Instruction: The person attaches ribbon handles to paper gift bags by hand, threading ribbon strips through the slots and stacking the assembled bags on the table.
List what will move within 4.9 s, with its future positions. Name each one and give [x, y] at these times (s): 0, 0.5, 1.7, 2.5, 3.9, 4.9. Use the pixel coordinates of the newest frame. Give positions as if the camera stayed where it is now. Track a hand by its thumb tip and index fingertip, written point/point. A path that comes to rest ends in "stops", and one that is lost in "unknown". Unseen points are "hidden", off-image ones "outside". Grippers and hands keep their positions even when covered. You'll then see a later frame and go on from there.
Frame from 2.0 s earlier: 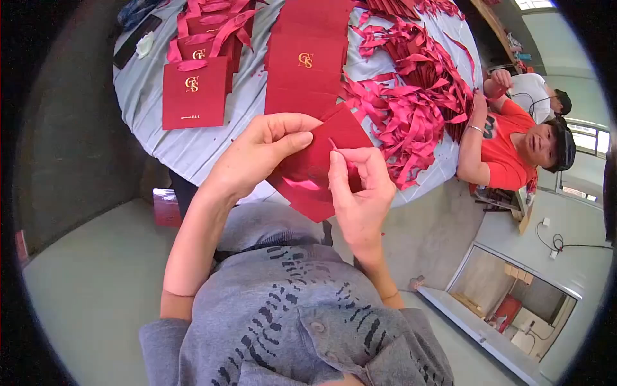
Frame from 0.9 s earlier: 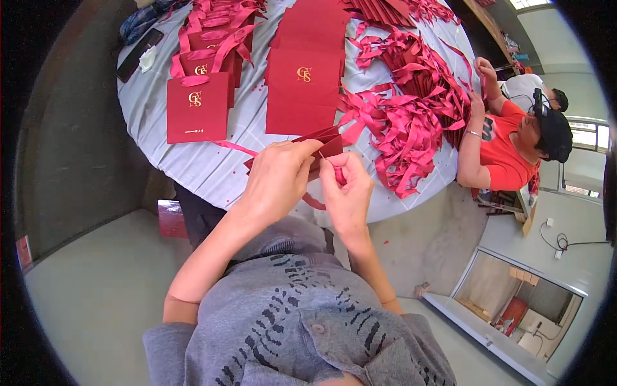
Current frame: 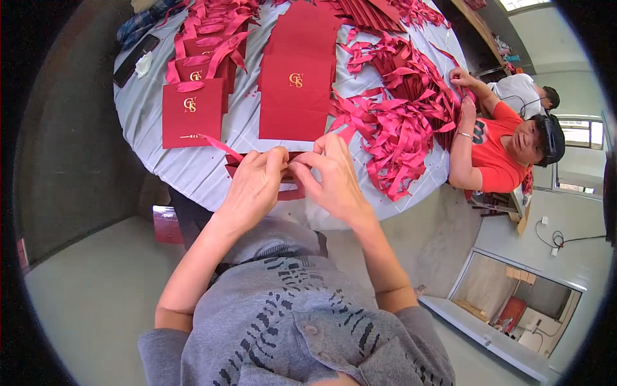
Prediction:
red paper gift bag: [287, 174] [287, 176] [283, 173] [273, 192] [270, 197] [288, 197]
pink ribbon strip: [291, 195] [293, 193] [301, 139] [273, 187] [270, 187] [296, 146]
left hand: [281, 171]/[281, 158] [282, 176]/[283, 167] [275, 164]/[274, 152] [252, 153]/[253, 155] [250, 163]/[250, 165] [277, 165]/[281, 129]
right hand: [301, 166]/[303, 160] [296, 159]/[292, 155] [295, 150]/[287, 153] [290, 158]/[286, 164] [288, 165]/[294, 176] [286, 161]/[279, 157]

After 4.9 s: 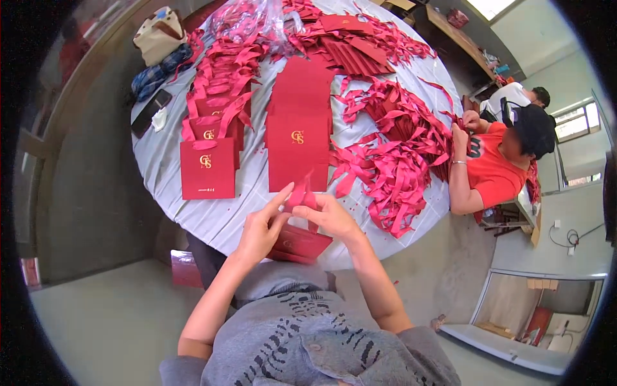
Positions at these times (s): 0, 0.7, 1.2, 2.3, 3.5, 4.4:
red paper gift bag: [297, 243] [295, 242] [318, 178] [292, 223] [290, 227] [276, 220]
pink ribbon strip: [302, 198] [306, 195] [320, 145] [300, 194] [298, 198] [278, 191]
pink ribbon strip: hidden hidden hidden hidden [351, 183] [339, 191]
left hand: [286, 215]/[288, 183] [284, 209]/[273, 179] [248, 190]/[248, 183] [268, 216]/[270, 212] [264, 233]/[267, 227] [246, 224]/[250, 216]
right hand: [294, 211]/[287, 208] [310, 184]/[303, 186] [324, 214]/[322, 186] [312, 226]/[322, 216] [340, 204]/[344, 199] [358, 208]/[360, 197]

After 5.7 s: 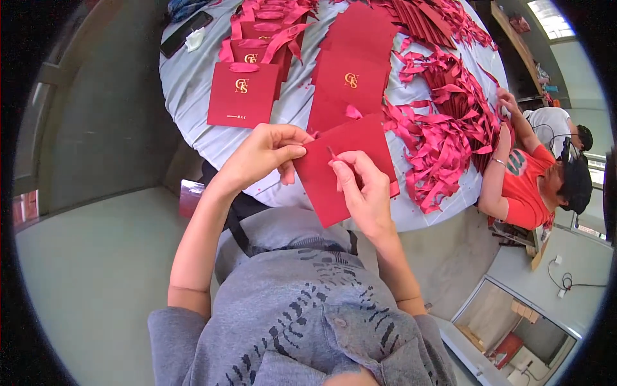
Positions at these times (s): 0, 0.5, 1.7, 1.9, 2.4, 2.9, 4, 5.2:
red paper gift bag: [345, 166] [355, 161] [343, 163] [342, 160] [324, 181] [343, 179] [319, 163] [337, 169]
pink ribbon strip: [352, 113] [358, 112] [347, 131] [345, 127] hidden hidden [323, 125] [342, 127]
pink ribbon strip: [334, 157] [341, 173] [364, 183] [363, 184] [330, 196] [339, 194] [306, 169] [341, 178]
left hand: [303, 150]/[310, 149] [310, 154]/[318, 150] [305, 166]/[312, 157] [306, 165]/[314, 156] [312, 173]/[312, 159] [319, 182]/[320, 174] [294, 153]/[289, 147] [329, 147]/[331, 137]
right hand: [334, 167]/[335, 164] [327, 168]/[333, 169] [314, 166]/[313, 169] [313, 166]/[315, 167] [328, 158]/[330, 160] [322, 131]/[324, 132] [315, 180]/[322, 177] [399, 184]/[396, 182]

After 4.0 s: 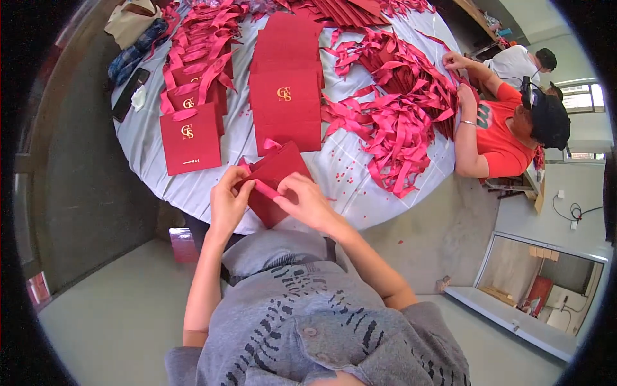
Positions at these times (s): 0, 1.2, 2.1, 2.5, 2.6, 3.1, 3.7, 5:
red paper gift bag: [278, 181] [291, 184] [295, 194] [298, 178] [299, 178] [290, 179] [290, 193] [298, 202]
pink ribbon strip: [271, 145] [284, 143] [293, 147] [294, 149] [282, 144] [283, 157] [275, 164] [247, 191]
pink ribbon strip: [267, 191] [285, 196] [288, 201] [305, 179] [305, 178] [300, 204] [299, 204] [302, 173]
left hand: [251, 180]/[246, 175] [277, 166]/[277, 156] [290, 175]/[297, 165] [291, 181]/[295, 165] [291, 182]/[297, 167] [278, 186]/[284, 168] [279, 195]/[279, 181] [288, 201]/[283, 185]
right hand: [279, 199]/[285, 194] [342, 185]/[341, 183] [303, 184]/[308, 193] [304, 181]/[310, 194] [303, 182]/[310, 195] [292, 188]/[293, 193] [300, 185]/[307, 178] [308, 133]/[308, 135]

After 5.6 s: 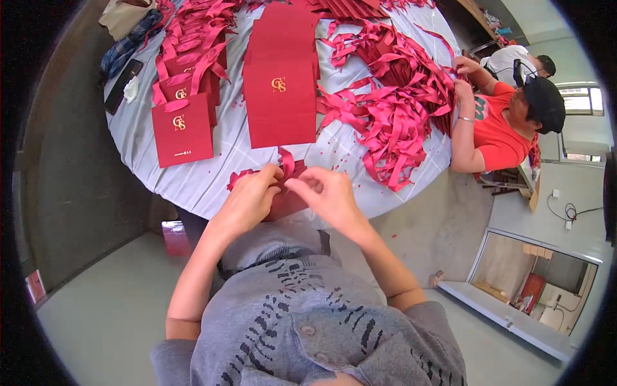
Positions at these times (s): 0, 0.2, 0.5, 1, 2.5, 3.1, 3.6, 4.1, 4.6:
red paper gift bag: [283, 196] [280, 195] [279, 193] [292, 193] [295, 198] [301, 203] [295, 200] [283, 192] [288, 203]
pink ribbon strip: [236, 179] [235, 179] [275, 154] [279, 161] [310, 164] [322, 166] [309, 178] [320, 150] [273, 169]
pink ribbon strip: [286, 169] [284, 185] [281, 191] [292, 179] [316, 180] [319, 185] [316, 187] [291, 181] [296, 185]
left hand: [275, 188]/[276, 177] [273, 185]/[277, 175] [270, 183]/[274, 173] [287, 198]/[284, 185] [312, 222]/[300, 220] [313, 224]/[300, 224] [313, 219]/[301, 218] [255, 180]/[244, 170] [279, 190]/[277, 175]
right hand: [293, 179]/[301, 180] [288, 186]/[294, 187] [295, 188]/[294, 196] [321, 175]/[320, 171] [315, 164]/[319, 157] [323, 159]/[330, 154] [313, 190]/[304, 187] [312, 160]/[306, 161] [305, 164]/[311, 155]

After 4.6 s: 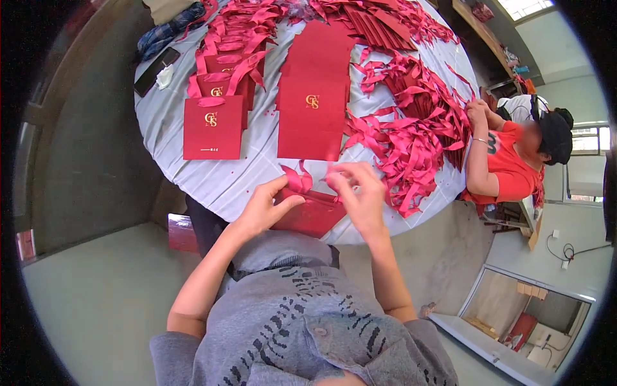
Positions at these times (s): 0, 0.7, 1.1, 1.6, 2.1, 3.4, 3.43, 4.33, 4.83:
pink ribbon strip: [297, 179] [308, 176] [310, 171] [311, 179] [315, 165] [289, 178] [290, 179] [297, 181] [290, 171]
pink ribbon strip: [318, 198] [319, 216] [317, 214] [332, 226] [327, 224] [322, 203] [323, 203] [337, 197] [326, 198]
left hand: [301, 200]/[300, 186] [303, 206]/[303, 193] [303, 205]/[303, 198] [304, 211]/[303, 203] [303, 207]/[302, 198] [289, 192]/[289, 190] [288, 192]/[288, 189] [292, 207]/[300, 196] [297, 174]/[301, 174]
right hand: [329, 179]/[336, 172] [307, 191]/[314, 188] [313, 182]/[319, 183] [307, 194]/[306, 194] [317, 164]/[309, 163] [347, 179]/[344, 167] [348, 186]/[344, 175] [335, 189]/[333, 189] [328, 193]/[329, 188]

